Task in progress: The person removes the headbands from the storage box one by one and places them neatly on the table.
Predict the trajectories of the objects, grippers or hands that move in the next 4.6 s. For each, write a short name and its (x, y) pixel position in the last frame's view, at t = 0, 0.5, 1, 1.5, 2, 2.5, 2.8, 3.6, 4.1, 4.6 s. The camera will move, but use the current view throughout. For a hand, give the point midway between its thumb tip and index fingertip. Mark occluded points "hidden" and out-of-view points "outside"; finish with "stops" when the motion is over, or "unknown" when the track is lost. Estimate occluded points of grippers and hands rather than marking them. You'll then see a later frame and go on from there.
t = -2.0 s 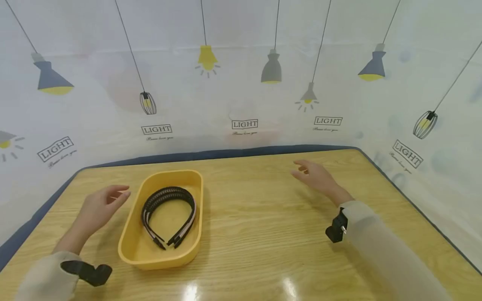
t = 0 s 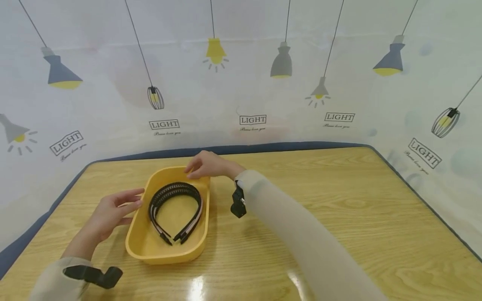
black toothed headband: (175, 210) (175, 210) (175, 210) (176, 209) (175, 208) (175, 200) (179, 194) (211, 183) (232, 181) (239, 190)
right hand: (190, 174) (187, 177) (186, 181) (186, 182) (186, 181) (186, 173) (189, 167) (219, 159) (238, 157) (245, 166)

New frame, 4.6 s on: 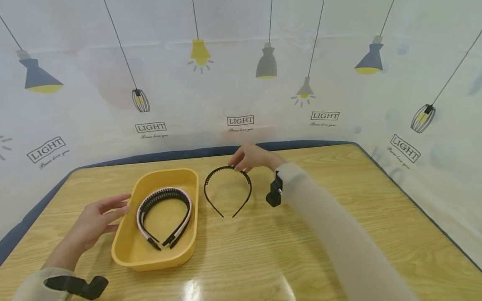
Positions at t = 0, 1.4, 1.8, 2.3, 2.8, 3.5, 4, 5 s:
right hand: (233, 167) (231, 175) (230, 173) (222, 168) (205, 167) (180, 184) (176, 188) (175, 187)

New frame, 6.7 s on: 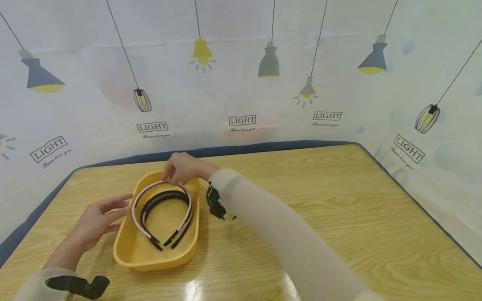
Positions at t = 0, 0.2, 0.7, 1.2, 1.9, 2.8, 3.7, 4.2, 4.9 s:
pink headband with black tips: (162, 213) (163, 209) (177, 198) (195, 189) (222, 186) (253, 189) (275, 193) stops
right hand: (172, 180) (173, 177) (185, 169) (202, 162) (227, 160) (258, 165) (277, 170) stops

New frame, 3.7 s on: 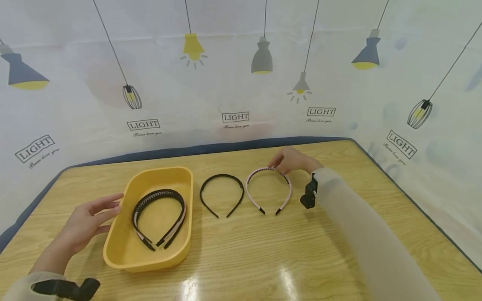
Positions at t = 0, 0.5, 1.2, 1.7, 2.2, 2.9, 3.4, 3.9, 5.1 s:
right hand: (271, 168) (271, 171) (271, 167) (258, 161) (232, 161) (203, 165) (183, 171) (173, 174) (165, 185)

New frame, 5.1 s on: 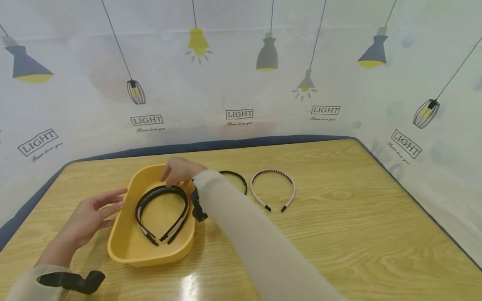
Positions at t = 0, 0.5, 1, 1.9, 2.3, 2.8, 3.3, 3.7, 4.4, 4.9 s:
black toothed headband: (162, 214) (162, 214) (162, 213) (155, 202) (162, 198) (182, 190) (213, 185) (229, 182) (255, 177) (278, 181)
right hand: (169, 181) (168, 183) (171, 183) (164, 174) (167, 168) (186, 162) (215, 157) (231, 155) (256, 152) (277, 156)

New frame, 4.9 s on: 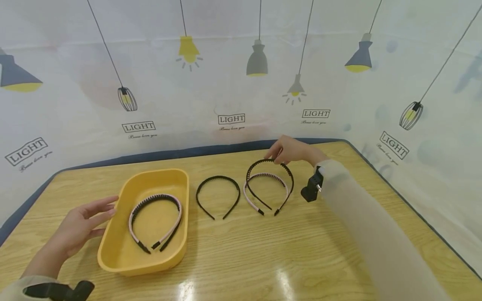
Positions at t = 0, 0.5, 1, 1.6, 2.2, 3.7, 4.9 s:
black toothed headband: (270, 184) (288, 187) (303, 185) (306, 185) (308, 187) stops
right hand: (269, 160) (286, 164) (299, 162) (302, 165) (304, 168) (260, 161) (183, 175)

